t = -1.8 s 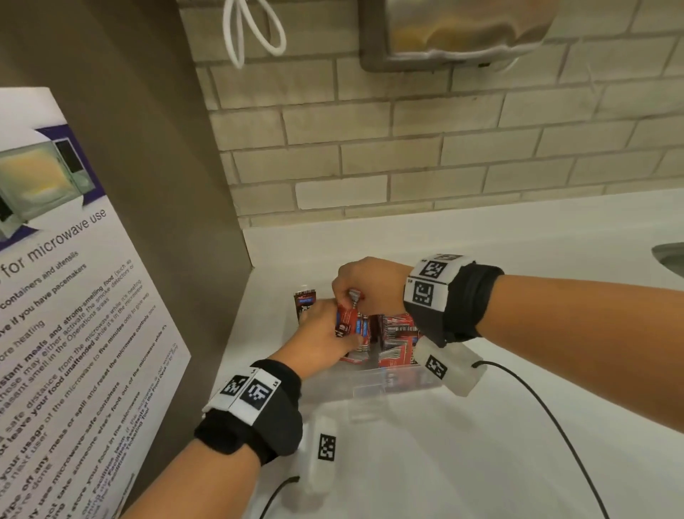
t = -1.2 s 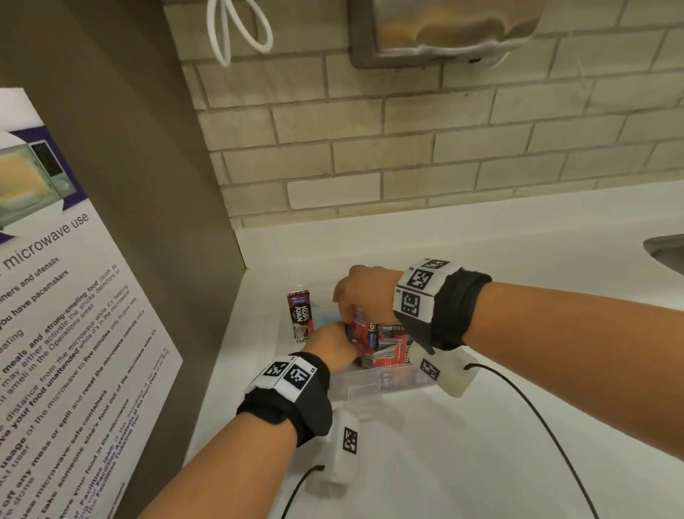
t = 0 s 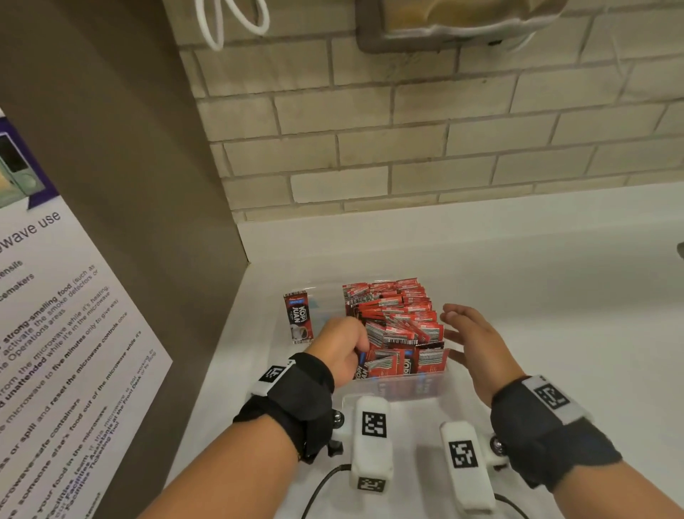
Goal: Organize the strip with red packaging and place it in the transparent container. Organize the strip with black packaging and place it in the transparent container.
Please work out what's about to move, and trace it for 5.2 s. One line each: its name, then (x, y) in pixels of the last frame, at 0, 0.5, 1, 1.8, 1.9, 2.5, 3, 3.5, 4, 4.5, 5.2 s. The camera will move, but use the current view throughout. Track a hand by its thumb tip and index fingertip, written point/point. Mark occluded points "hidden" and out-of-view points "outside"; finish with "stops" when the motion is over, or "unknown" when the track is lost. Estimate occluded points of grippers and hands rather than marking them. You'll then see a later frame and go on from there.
left hand: (363, 356)/(372, 334) (364, 357)/(388, 332) (361, 345)/(389, 328) (357, 352)/(374, 331) (349, 352)/(352, 321) (345, 303)/(342, 307) (346, 287)/(399, 303) (350, 286)/(402, 301) (349, 289)/(401, 300) (349, 302)/(341, 278) (391, 362)/(393, 350)
right hand: (447, 314)/(440, 305) (443, 316)/(429, 313) (380, 371)/(363, 342) (395, 358)/(376, 315) (400, 348)/(397, 298) (454, 299)/(438, 291) (445, 296)/(410, 289) (447, 292)/(416, 288) (455, 293)/(430, 280) (437, 324)/(441, 304) (401, 370)/(392, 335)

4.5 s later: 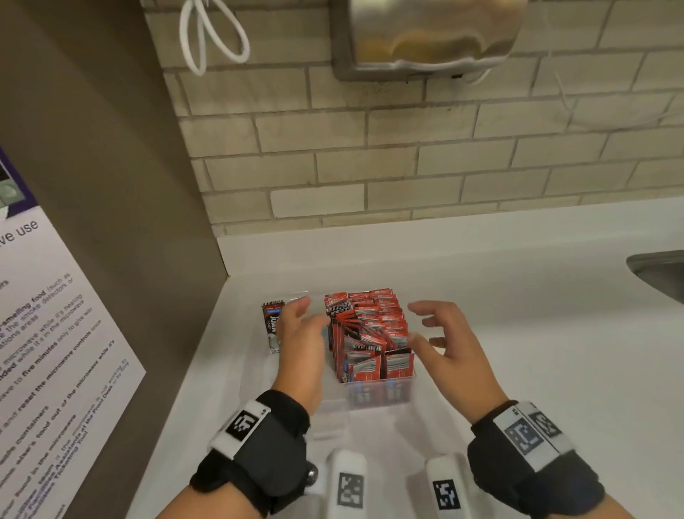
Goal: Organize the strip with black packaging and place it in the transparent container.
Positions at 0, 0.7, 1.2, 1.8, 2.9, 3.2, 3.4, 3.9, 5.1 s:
large stack of red coffee sachets: (370, 335) (363, 328) (362, 328) (334, 331) stops
small bunch of red and black sachets: hidden (357, 363) (345, 363) (278, 328) (190, 354) (192, 346) (201, 348) (221, 356) (186, 399)
red coffee sachet: hidden hidden hidden (312, 380) (301, 342) (298, 331) (337, 337) (338, 348) (330, 345)
left hand: (323, 311)/(316, 288) (363, 368)/(364, 356) (346, 353)/(353, 349) (246, 311)/(251, 305) (148, 335)/(152, 332) (153, 326)/(157, 320) (163, 326)/(168, 319) (187, 333)/(190, 327) (161, 353)/(167, 356)
right hand: (405, 330)/(407, 310) (372, 375)/(364, 342) (382, 363)/(384, 324) (399, 319)/(386, 307) (242, 409)/(267, 375) (308, 318)/(277, 308) (351, 318)/(315, 288) (368, 371)/(352, 347) (259, 401)/(282, 382)

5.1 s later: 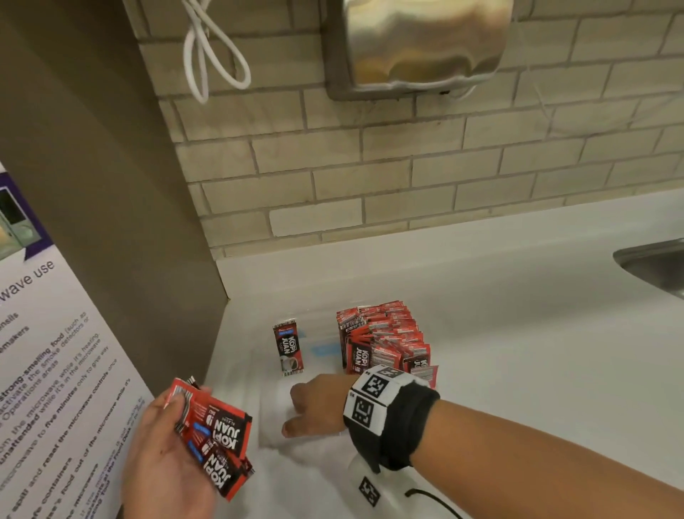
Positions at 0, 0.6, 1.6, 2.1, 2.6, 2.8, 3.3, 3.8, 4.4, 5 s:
large stack of red coffee sachets: (385, 340) (385, 340) (376, 352) (369, 354) (311, 344) stops
small bunch of red and black sachets: (212, 433) (222, 426) (238, 421) (266, 403) (291, 347) (282, 340) (267, 348) (250, 344) (197, 349) (214, 344)
black and red coffee sachet: hidden hidden hidden hidden hidden hidden (302, 311) (275, 331) (283, 306) (291, 349)
left hand: (180, 387)/(189, 390) (190, 379)/(196, 377) (212, 376)/(217, 375) (244, 359)/(248, 355) (278, 314)/(280, 296) (282, 327)/(300, 311) (270, 329)/(283, 312) (254, 320)/(264, 308) (206, 326)/(207, 314) (215, 322)/(219, 308)
right hand: (283, 428)/(302, 406) (314, 416)/(301, 408) (395, 362)/(389, 367) (367, 358)/(354, 324) (288, 374)/(281, 334) (280, 364)/(294, 337) (283, 348)/(304, 351) (279, 370)/(280, 361) (293, 280)/(284, 277) (293, 329)/(296, 321)

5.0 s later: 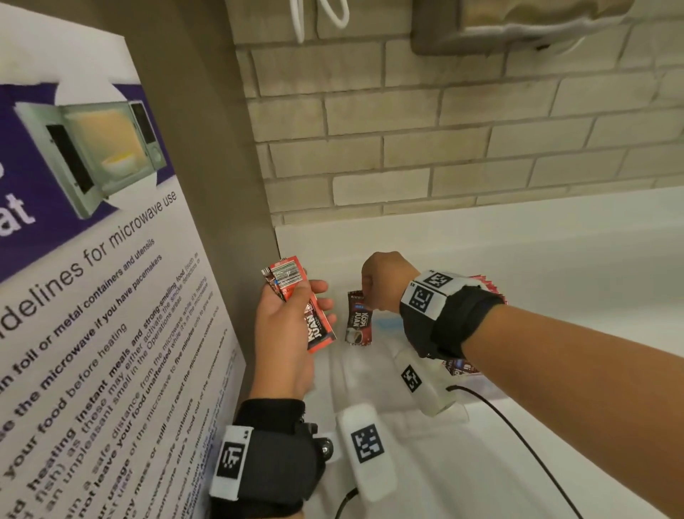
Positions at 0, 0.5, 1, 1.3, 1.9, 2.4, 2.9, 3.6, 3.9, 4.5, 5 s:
transparent plastic container: (411, 366) (411, 366) (411, 366) (411, 366) (411, 366) (411, 366) (411, 366) (411, 366) (411, 366) (437, 361) (438, 374)
large stack of red coffee sachets: (483, 287) (483, 287) (483, 287) (483, 287) (483, 287) (483, 287) (483, 287) (483, 287) (483, 287) (507, 323) (495, 321)
small bunch of red and black sachets: (301, 303) (303, 306) (319, 307) (323, 305) (304, 314) (295, 313) (301, 313) (308, 327) (311, 339) (330, 386) (314, 404)
black and red coffee sachet: hidden hidden (321, 304) (336, 290) (340, 291) (370, 319) (364, 322) stops
left hand: (303, 280)/(306, 266) (306, 283)/(309, 267) (319, 294)/(327, 274) (330, 289)/(338, 272) (314, 286)/(315, 279) (297, 280)/(303, 278) (305, 281)/(310, 278) (324, 304)/(321, 295) (333, 320)/(326, 316) (349, 377)/(338, 358) (305, 373)/(323, 360)
right hand: (368, 297)/(368, 289) (370, 294)/(367, 274) (350, 290)/(355, 281) (346, 320)/(357, 307) (370, 298)/(364, 270) (376, 299)/(375, 294) (365, 304)/(368, 298) (363, 285)/(366, 264) (501, 237)/(501, 232) (528, 298)/(496, 309) (578, 262)/(580, 246)

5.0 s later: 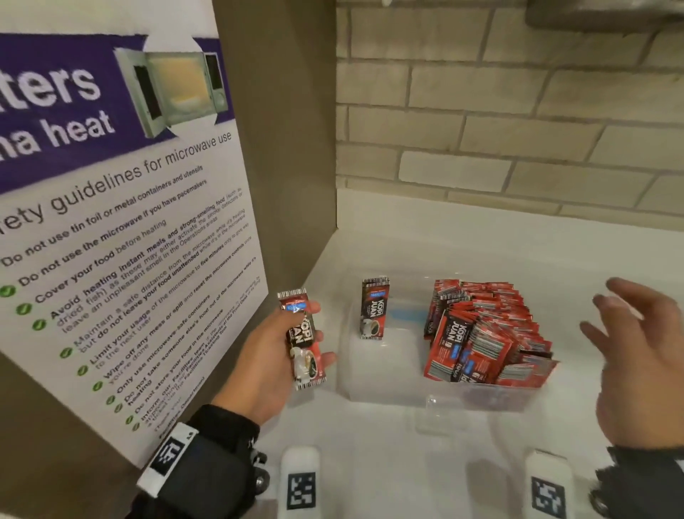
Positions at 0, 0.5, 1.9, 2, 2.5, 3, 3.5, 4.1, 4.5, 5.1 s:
small bunch of red and black sachets: (301, 338) (359, 296) (374, 309) (374, 308) (375, 306) (395, 301) stops
left hand: (305, 314)/(324, 309) (361, 295)/(360, 269) (359, 298)/(360, 312) (359, 300)/(360, 311) (358, 309)/(346, 276) (437, 313)/(456, 296) (458, 315)/(467, 304) (452, 323)/(459, 315) (453, 323)/(462, 312) (444, 318)/(457, 315)
right hand: (612, 296)/(618, 278) (380, 314)/(380, 286) (363, 337)/(362, 328) (363, 338)/(363, 329) (364, 335)/(365, 330) (498, 351)/(474, 343) (510, 351)/(491, 314) (487, 358)/(480, 326) (470, 363)/(472, 330) (460, 370)/(478, 329)

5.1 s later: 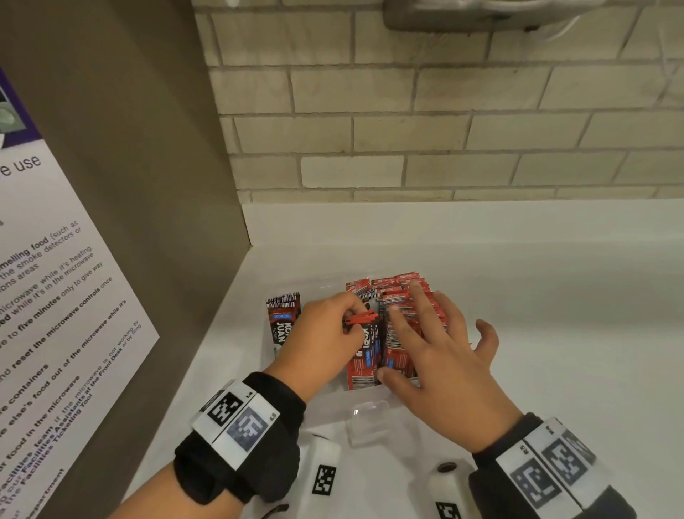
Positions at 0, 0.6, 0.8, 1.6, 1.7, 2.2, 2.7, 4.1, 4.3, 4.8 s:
handful of red coffee sachets: (363, 349) (319, 266) (309, 286) (227, 298) (237, 299) (238, 308) (216, 301) (235, 330) (232, 329) (229, 317)
black and red coffee sachet: hidden hidden hidden (272, 301) (282, 299) (301, 295) (283, 285) (283, 335) (283, 333) (282, 328)
left hand: (358, 322)/(370, 316) (307, 238)/(312, 208) (308, 243)/(300, 213) (267, 279)/(291, 265) (262, 271)/(298, 268) (265, 278)/(304, 283) (297, 312)/(295, 285) (274, 351)/(260, 318) (274, 352)/(259, 321) (263, 330)/(250, 304)
right hand: (380, 372)/(394, 325) (304, 311)/(313, 234) (290, 302)/(297, 258) (255, 316)/(265, 272) (262, 319)/(267, 273) (294, 304)/(297, 256) (336, 286)/(286, 263) (299, 364)/(302, 359) (283, 363)/(291, 354) (280, 350)/(287, 342)

